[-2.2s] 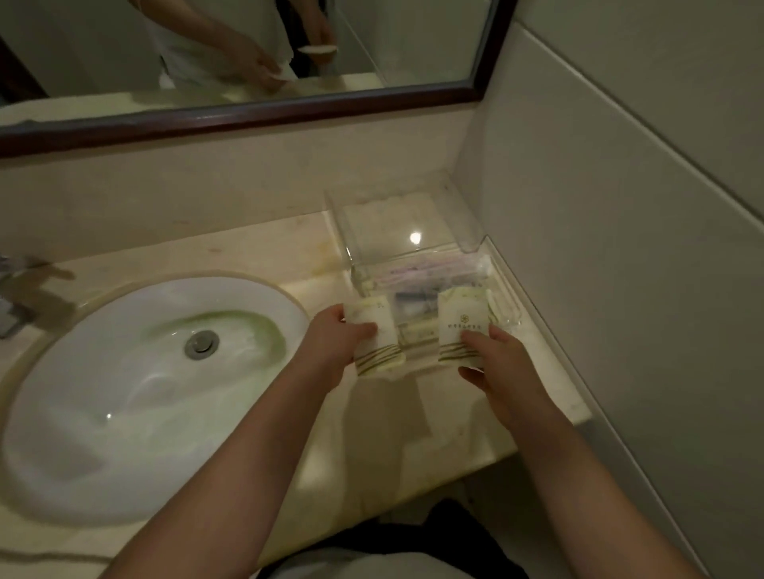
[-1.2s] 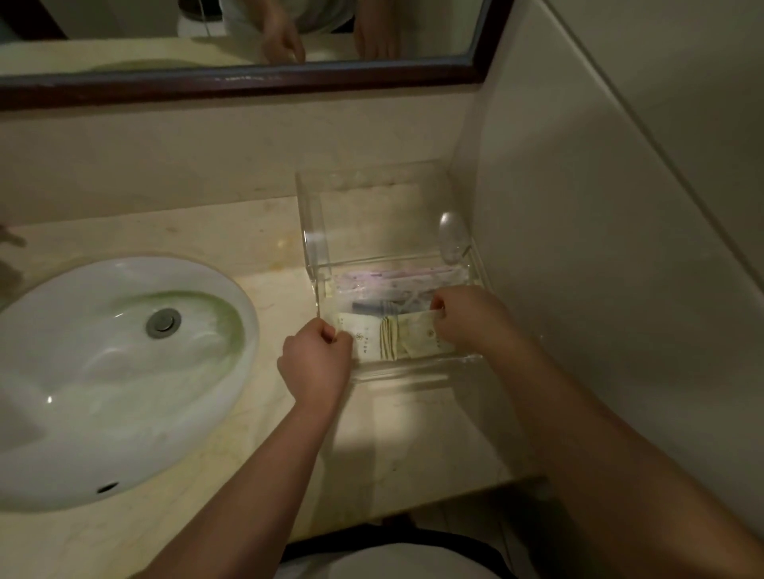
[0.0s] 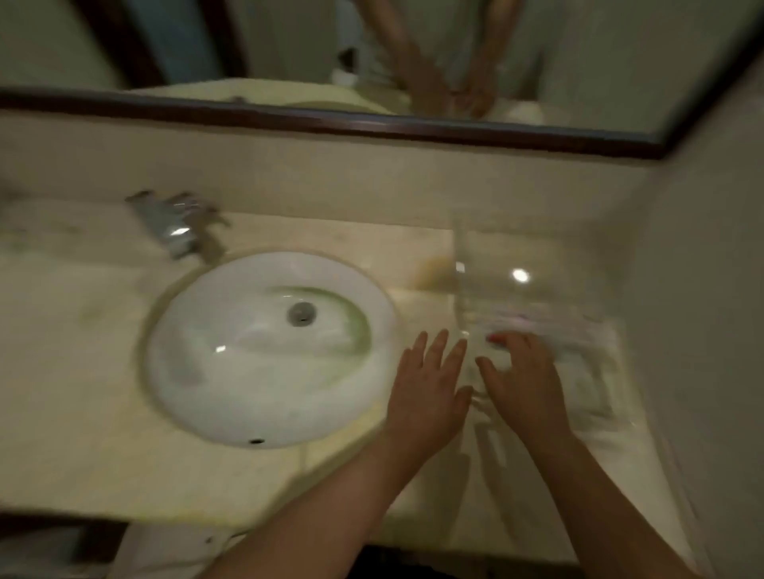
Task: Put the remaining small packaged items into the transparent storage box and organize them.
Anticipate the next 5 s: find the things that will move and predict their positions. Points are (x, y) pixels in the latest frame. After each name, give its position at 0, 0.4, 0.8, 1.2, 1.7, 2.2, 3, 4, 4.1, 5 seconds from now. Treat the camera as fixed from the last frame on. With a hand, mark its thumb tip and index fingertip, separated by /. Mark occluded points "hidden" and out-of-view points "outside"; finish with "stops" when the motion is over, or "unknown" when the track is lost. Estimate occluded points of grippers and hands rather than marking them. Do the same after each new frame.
white sachet with green stripes: hidden (18, 240) (18, 240) (18, 240) (37, 233) (17, 213) (113, 254) (426, 313) (452, 317) (522, 335)
white sachet with green stripes: hidden (74, 240) (74, 240) (74, 240) (67, 241) (74, 237) (187, 277) (524, 365) (551, 377) (585, 346)
left hand: (469, 389)/(459, 344) (140, 331)/(124, 303) outside (5, 234)/(5, 233) (25, 235)/(15, 224) (4, 213)/(16, 199) (96, 255)/(74, 213) (413, 318)/(418, 305) (439, 323)/(443, 309) (508, 326)/(496, 326)
right hand: (480, 366)/(488, 345) (244, 333)/(249, 304) (43, 254)/(59, 230) (30, 236)/(57, 215) (55, 250)/(71, 219) (75, 234)/(53, 229) (170, 296)/(199, 237) (535, 386)/(533, 374) (564, 394)/(562, 383) (608, 343)/(626, 330)

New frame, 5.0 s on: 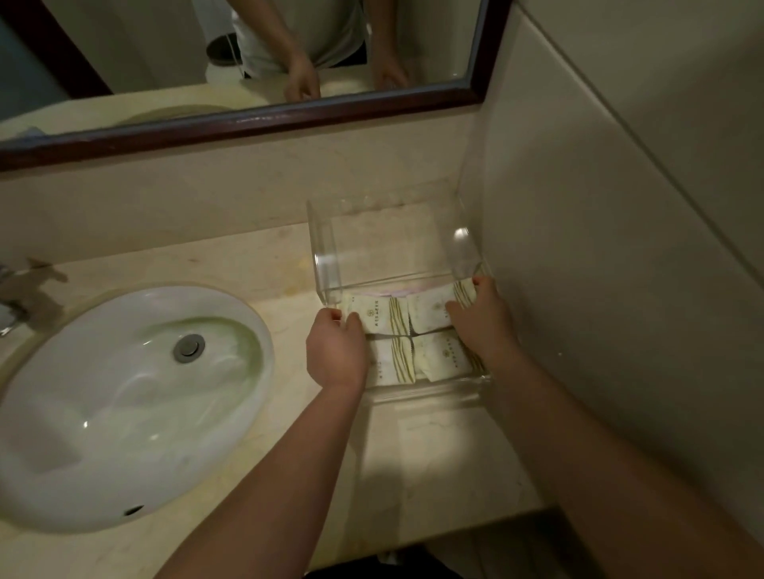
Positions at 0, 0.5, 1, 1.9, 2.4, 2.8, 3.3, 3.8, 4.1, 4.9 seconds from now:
white sachet with green stripes: (444, 356) (444, 356) (444, 356) (444, 356) (444, 356) (415, 314) (397, 306) (398, 301) (399, 298) (414, 306)
white sachet with green stripes: (376, 315) (376, 311) (375, 310) (360, 287) stops
white sachet with green stripes: (441, 307) (431, 304) (425, 305) (424, 279) stops
transparent storage box drawer: (412, 339) (412, 339) (412, 339) (411, 333) (408, 326) (411, 322) stops
left hand: (348, 314)/(342, 316) (403, 332)/(394, 298) (374, 320)/(363, 295) (328, 342)/(354, 335) (332, 330)/(349, 319) (328, 325)/(348, 336) stops
right hand: (451, 301)/(470, 282) (421, 324)/(423, 292) (437, 316)/(445, 287) (490, 335)/(482, 321) (474, 318)/(486, 303) (452, 318)/(470, 286) (425, 320)/(428, 287) (423, 304)/(423, 277) (432, 302)/(449, 280) (453, 317)/(472, 327)

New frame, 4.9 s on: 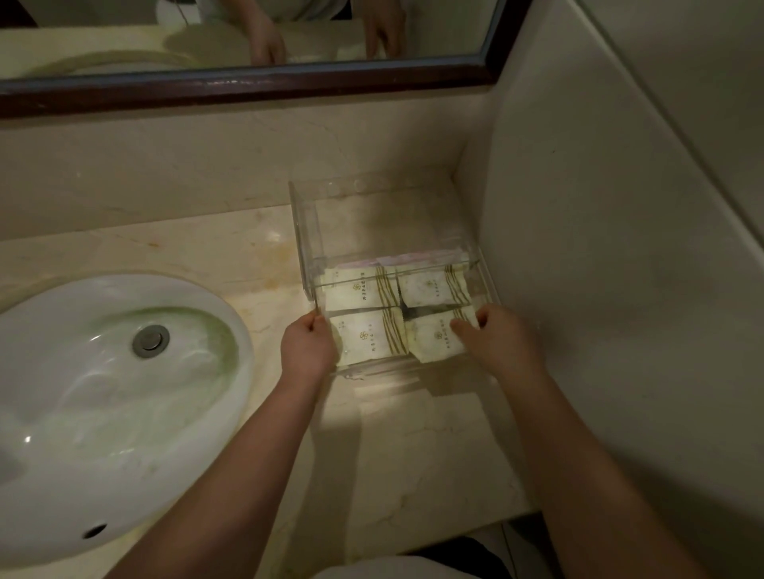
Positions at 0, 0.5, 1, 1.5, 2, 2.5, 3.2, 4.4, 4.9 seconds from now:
white sachet with green stripes: (369, 335) (369, 335) (369, 335) (369, 335) (369, 335) (369, 335) (359, 278) (361, 277) (354, 259)
white sachet with green stripes: (442, 334) (446, 325) (425, 248) stops
transparent storage box drawer: (402, 316) (401, 315) (401, 312) (397, 300) (395, 283) (394, 276) (390, 255) (388, 254) (386, 239)
left hand: (317, 319)/(335, 331) (316, 320)/(339, 318) (316, 317)/(336, 323) (329, 306)/(339, 314) (350, 289)/(311, 297) (361, 309)/(321, 320) (359, 290)/(312, 299) (370, 307)/(339, 281) (364, 295)/(296, 256)
right hand: (452, 318)/(470, 328) (460, 309)/(471, 323) (456, 319)/(496, 318) (443, 284)/(473, 287) (438, 270)/(480, 276) (436, 268)/(482, 272) (421, 289)/(471, 260) (424, 292)/(473, 263) (426, 279)/(483, 241)

